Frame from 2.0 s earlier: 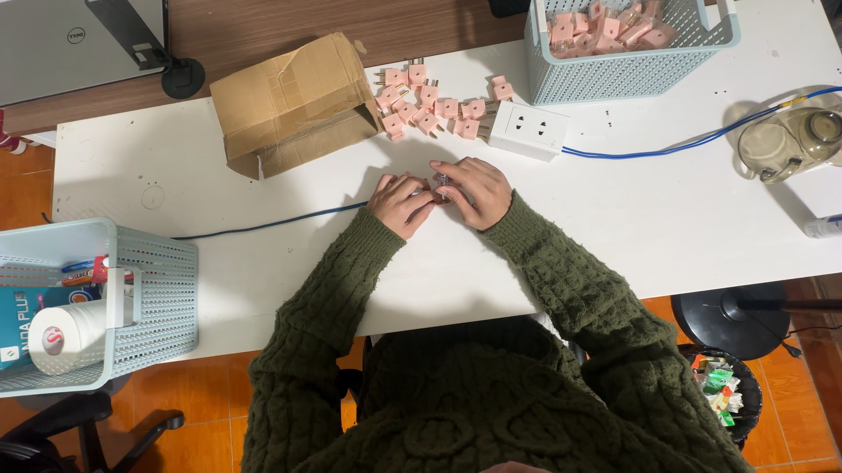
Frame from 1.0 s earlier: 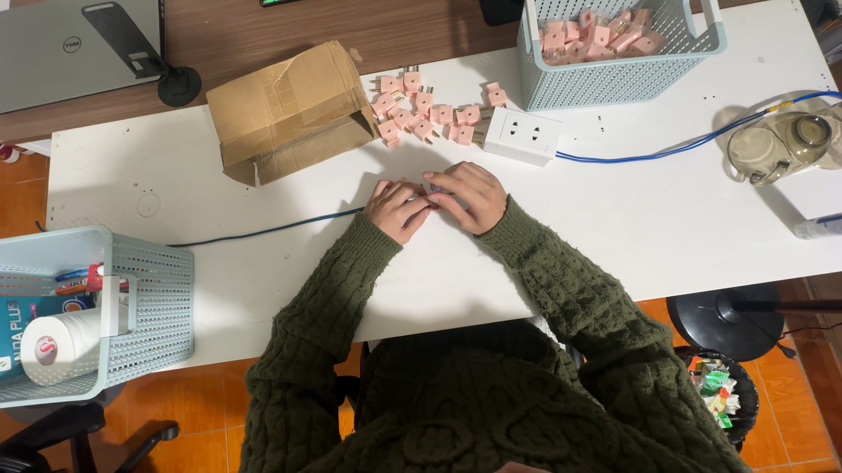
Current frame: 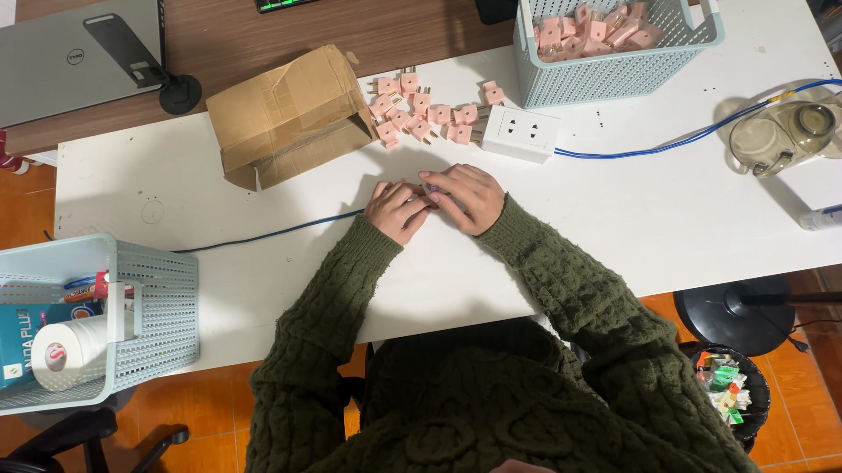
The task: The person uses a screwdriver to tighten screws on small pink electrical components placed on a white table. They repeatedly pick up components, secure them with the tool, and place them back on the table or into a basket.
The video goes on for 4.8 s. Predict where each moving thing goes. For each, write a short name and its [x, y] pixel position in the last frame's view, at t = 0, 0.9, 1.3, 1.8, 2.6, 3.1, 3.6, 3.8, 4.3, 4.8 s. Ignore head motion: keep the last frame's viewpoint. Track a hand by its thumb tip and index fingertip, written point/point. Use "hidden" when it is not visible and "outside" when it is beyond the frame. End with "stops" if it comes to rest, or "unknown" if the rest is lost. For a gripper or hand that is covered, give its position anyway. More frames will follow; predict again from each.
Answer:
small clear-handled screwdriver: [432, 188] [434, 188] [435, 189] [431, 189] [434, 189] [435, 189] [434, 188] [435, 188] [461, 161] [471, 150]
left hand: [430, 210]/[431, 204] [429, 209]/[432, 203] [430, 209]/[430, 205] [430, 209]/[430, 205] [429, 208]/[434, 201] [430, 209]/[431, 205] [430, 210]/[431, 205] [430, 209]/[431, 204] [429, 208]/[437, 184] [403, 188]/[399, 168]
right hand: [433, 194]/[422, 176] [435, 192]/[423, 175] [432, 194]/[426, 175] [432, 195]/[424, 178] [435, 195]/[423, 178] [436, 192]/[425, 177] [435, 193]/[425, 176] [435, 193]/[426, 176] [460, 161]/[460, 134] [474, 150]/[477, 124]

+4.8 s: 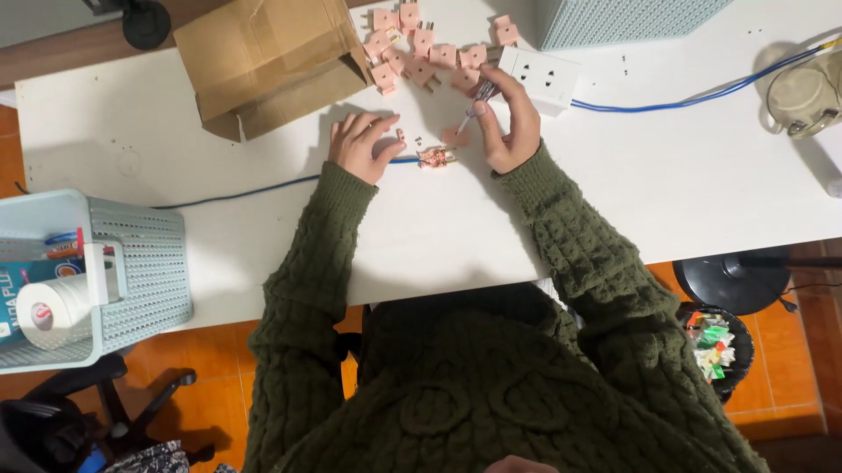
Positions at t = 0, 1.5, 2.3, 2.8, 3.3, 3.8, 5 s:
small clear-handled screwdriver: [479, 101] [467, 105] [457, 118] [442, 127] [442, 132] [440, 134] [442, 139]
left hand: [400, 142]/[397, 119] [444, 166]/[438, 152] [442, 168]/[433, 161] [442, 160]/[427, 158] [442, 160]/[426, 156] [442, 168]/[426, 160] [440, 170]/[429, 156]
right hand: [482, 102]/[486, 70] [467, 108]/[468, 78] [459, 126]/[467, 100] [447, 127]/[450, 106] [440, 135]/[443, 118] [438, 137]/[433, 115] [440, 145]/[431, 123]

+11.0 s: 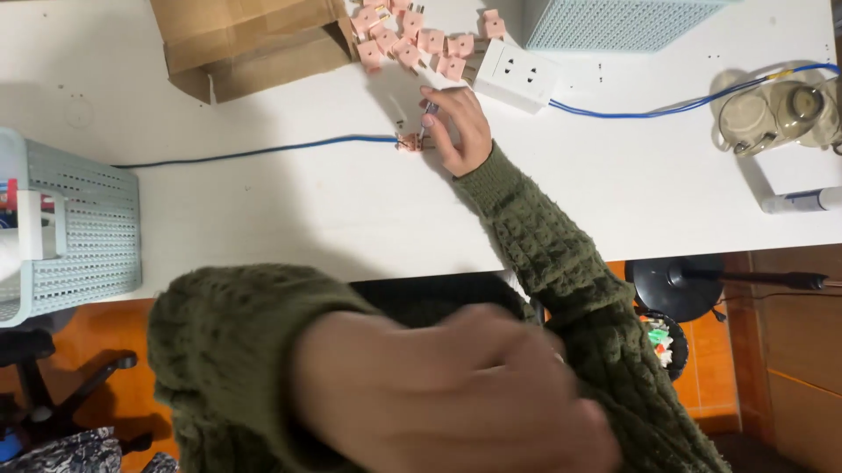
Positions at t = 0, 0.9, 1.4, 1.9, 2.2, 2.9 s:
small clear-handled screwdriver: [429, 113] [427, 117] [430, 120] [478, 88] [453, 115] [434, 141]
pink plug cover: hidden hidden hidden [438, 117] [432, 119] [412, 141]
left hand: [590, 432]/[587, 408] [440, 249]/[448, 284] [406, 133]/[399, 111] [412, 159]/[407, 133] [404, 157]/[399, 137] [401, 152]/[395, 140]
right hand: [429, 117]/[422, 95] [428, 126]/[423, 96] [431, 121]/[421, 95] [468, 94]/[467, 71] [432, 122]/[439, 104] [413, 152]/[412, 133]

